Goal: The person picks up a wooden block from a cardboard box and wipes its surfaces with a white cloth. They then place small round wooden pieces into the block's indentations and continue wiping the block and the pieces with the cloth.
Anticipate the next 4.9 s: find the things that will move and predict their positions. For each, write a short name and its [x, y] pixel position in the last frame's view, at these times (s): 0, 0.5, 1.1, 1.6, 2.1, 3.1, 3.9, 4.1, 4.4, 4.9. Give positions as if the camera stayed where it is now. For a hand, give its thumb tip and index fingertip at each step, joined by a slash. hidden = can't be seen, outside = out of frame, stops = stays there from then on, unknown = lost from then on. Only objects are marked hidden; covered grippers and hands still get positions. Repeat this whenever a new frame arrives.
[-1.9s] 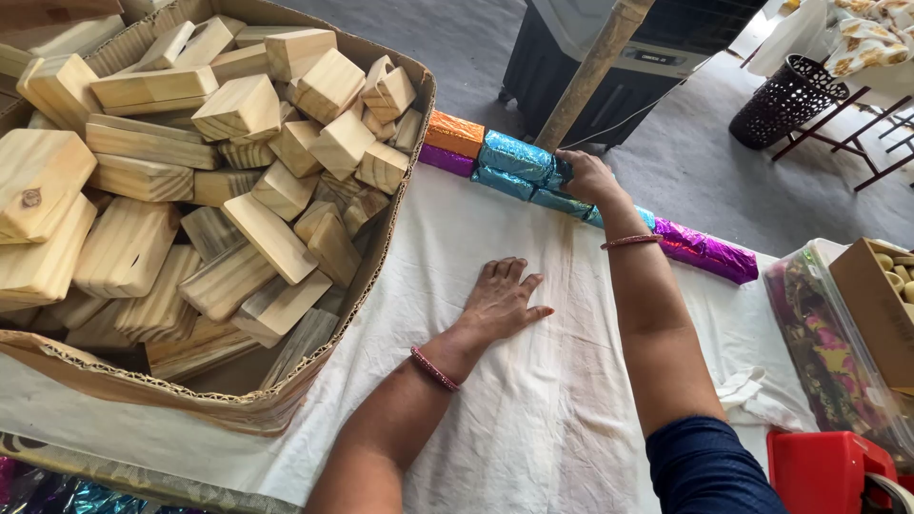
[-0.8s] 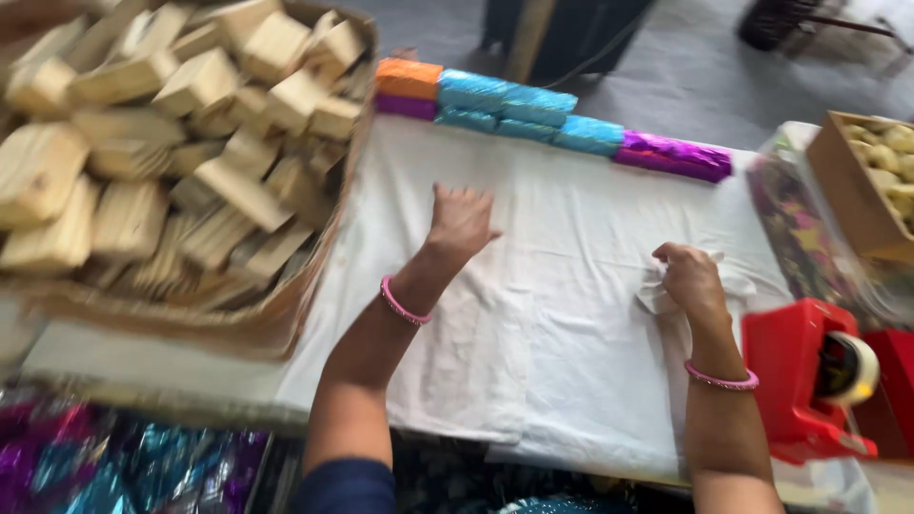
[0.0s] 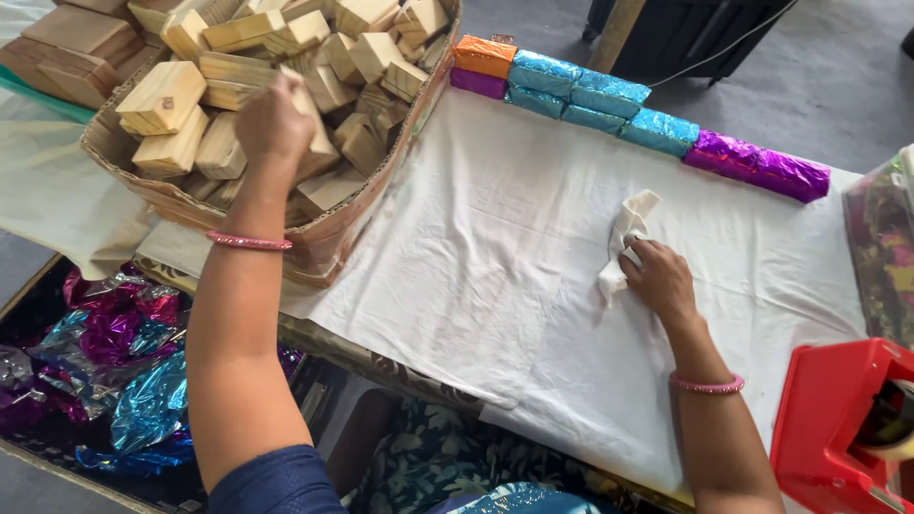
wooden block with two round hollows and a swivel lid: [310, 131] [572, 220] [561, 205] [554, 204] [545, 203] [535, 195] [559, 219] [561, 199] [551, 197] [533, 188]
small white wiping cloth: [626, 246] [602, 236] [583, 241] [564, 227] [565, 239] [552, 236] [577, 226] [540, 217] [555, 213] [528, 206]
left hand: [298, 110]/[295, 81] [524, 158]/[535, 136] [556, 196]/[551, 171] [542, 192]/[555, 178] [533, 188]/[548, 179] [511, 182]/[530, 165] [550, 200]/[573, 210] [545, 201]/[567, 203] [542, 198]/[557, 183] [511, 185]/[528, 163]
right hand: [620, 259]/[626, 246] [579, 233]/[570, 215] [566, 217]/[569, 200] [567, 217]/[586, 209] [565, 232]/[567, 223] [557, 235]/[564, 222] [594, 222]/[590, 211] [554, 236]/[553, 219] [557, 234]/[557, 218] [530, 254]/[523, 238]

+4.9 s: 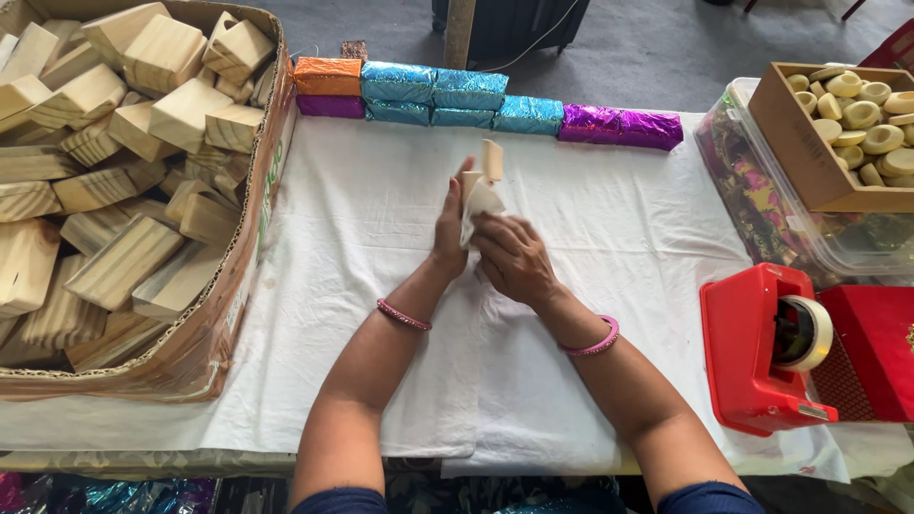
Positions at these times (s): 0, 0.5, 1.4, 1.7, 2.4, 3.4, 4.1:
wooden block with two round hollows and a swivel lid: [478, 186] [474, 193] [470, 213] [479, 219] [442, 202] [467, 197] [478, 189]
small white wiping cloth: [481, 210] [479, 230] [495, 212] [502, 191] [487, 231] [492, 230] [501, 221]
left hand: [453, 183]/[467, 159] [464, 185]/[477, 168] [463, 188]/[478, 175] [455, 184]/[480, 181] [409, 178]/[430, 164] [465, 189]/[454, 164] [485, 200]/[486, 177]
right hand: [481, 253]/[472, 237] [488, 260]/[478, 251] [503, 239]/[490, 222] [506, 217]/[504, 195] [482, 248]/[484, 226] [495, 241]/[490, 214] [503, 234]/[500, 204]

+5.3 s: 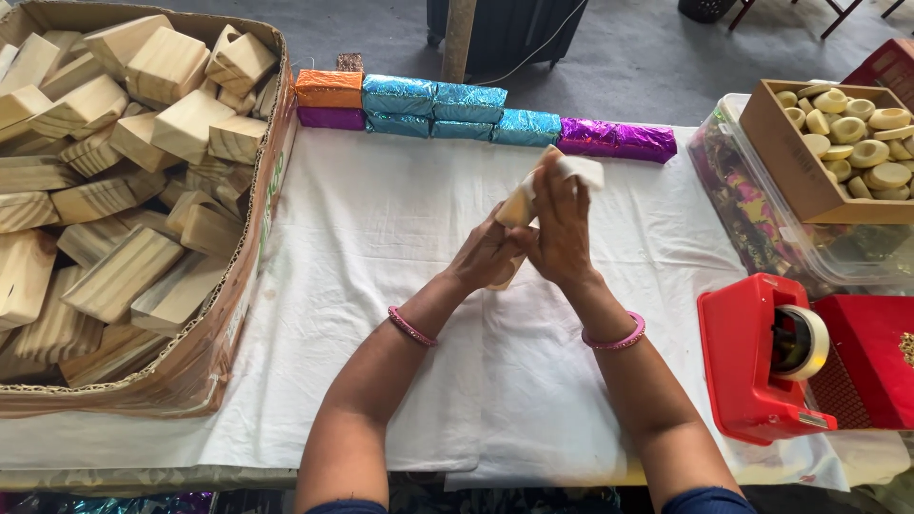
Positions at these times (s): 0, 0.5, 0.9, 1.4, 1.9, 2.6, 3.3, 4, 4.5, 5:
wooden block with two round hollows and a swivel lid: [517, 214] [508, 216] [510, 203] [486, 188] [459, 210] [458, 210] [480, 226] [478, 207] stops
small white wiping cloth: [576, 173] [558, 185] [562, 186] [518, 208] [556, 174] [512, 221] [516, 214] [487, 241] stops
left hand: [525, 234]/[524, 195] [528, 235]/[524, 192] [515, 224]/[517, 196] [480, 199]/[503, 194] [432, 188]/[452, 177] [430, 188]/[451, 177] [457, 194]/[492, 188] [463, 199]/[476, 183] stops
right hand: [511, 231]/[544, 170] [503, 250]/[521, 184] [510, 229]/[539, 182] [496, 246]/[489, 222] [563, 206]/[562, 202] [513, 244]/[512, 225] [517, 224]/[515, 206] [496, 257]/[495, 245] [498, 253]/[488, 240] [496, 254]/[486, 244]

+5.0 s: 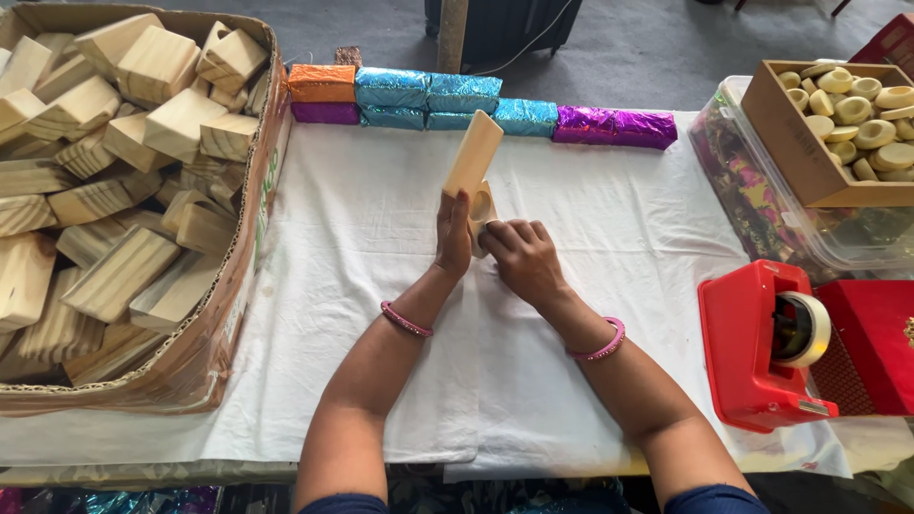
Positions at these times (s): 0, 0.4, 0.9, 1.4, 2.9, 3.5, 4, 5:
wooden block with two round hollows and a swivel lid: [478, 200] [490, 196] [479, 213] [467, 212] [504, 199] [494, 208] [477, 216] [480, 230]
small white wiping cloth: [487, 233] [498, 227] [495, 253] [486, 244] [503, 263] [496, 252] [486, 242] [493, 213]
left hand: [460, 194]/[468, 177] [480, 201]/[492, 189] [453, 189]/[477, 181] [425, 186]/[464, 186] [496, 201]/[510, 188] [475, 190]/[479, 164] [472, 189]/[491, 182] [462, 187]/[491, 190]
right hand: [495, 246]/[485, 236] [503, 236]/[490, 219] [497, 254]/[494, 247] [498, 253]/[487, 234] [505, 248]/[502, 227] [501, 257]/[491, 242] [494, 261]/[484, 253] [507, 241]/[494, 222]

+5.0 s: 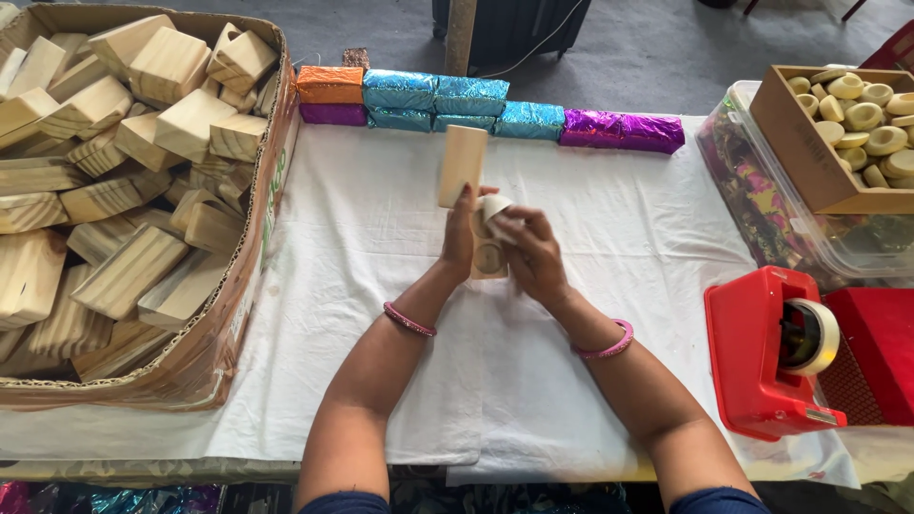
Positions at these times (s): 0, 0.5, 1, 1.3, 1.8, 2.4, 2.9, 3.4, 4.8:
wooden block with two round hollows and a swivel lid: [483, 228] [480, 229] [476, 228] [446, 215] [473, 220] [460, 205] [473, 203] [490, 200] [511, 226]
small white wiping cloth: [496, 211] [495, 200] [494, 200] [494, 263] [503, 264] [481, 221] [495, 266] [496, 260] [538, 174]
left hand: [465, 185]/[494, 189] [460, 184]/[486, 197] [452, 187]/[481, 200] [405, 184]/[440, 183] [445, 182]/[479, 190] [425, 180]/[447, 159] [460, 193]/[469, 172] [503, 214]/[495, 189] [518, 221]/[524, 202]
right hand: [509, 240]/[496, 220] [503, 234]/[500, 198] [504, 228]/[498, 197] [489, 239]/[475, 233] [494, 249]/[484, 216] [490, 248]/[478, 226] [493, 250]/[486, 239] [501, 240]/[497, 220] [520, 228]/[518, 187]

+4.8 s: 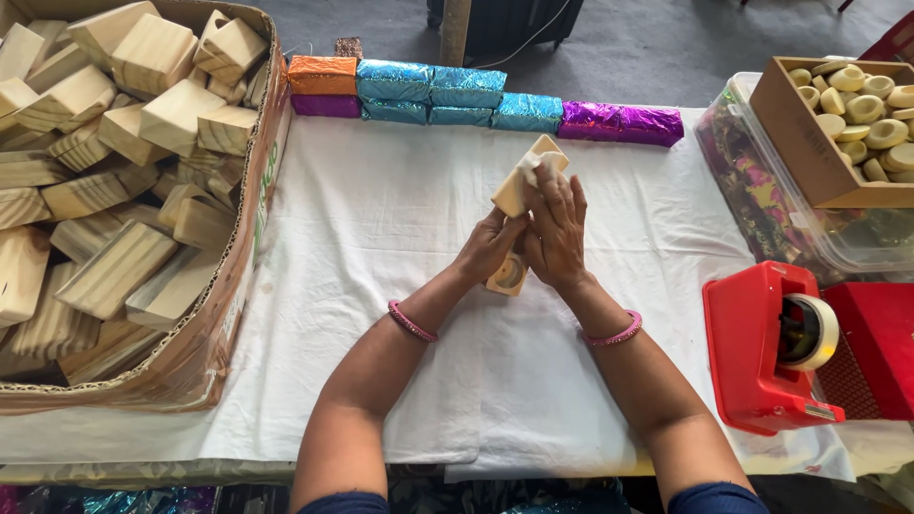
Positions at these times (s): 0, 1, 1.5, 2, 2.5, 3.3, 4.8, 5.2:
wooden block with two round hollows and a swivel lid: [513, 221] [514, 229] [521, 228] [518, 234] [513, 195] [493, 207] [500, 178] [520, 188]
small white wiping cloth: [541, 168] [528, 187] [548, 143] [519, 184] [534, 156] [531, 177] [535, 197] [533, 230]
left hand: [520, 216]/[526, 196] [525, 218]/[529, 195] [524, 218]/[532, 204] [523, 218]/[529, 199] [512, 186]/[524, 166] [497, 172]/[507, 177] [476, 175]/[475, 160] [499, 186]/[492, 158]
right hand: [523, 223]/[522, 182] [511, 232]/[515, 188] [532, 191]/[540, 151] [506, 243]/[508, 196] [514, 228]/[520, 177] [526, 221]/[528, 187] [522, 216]/[541, 170] [565, 192]/[552, 173]

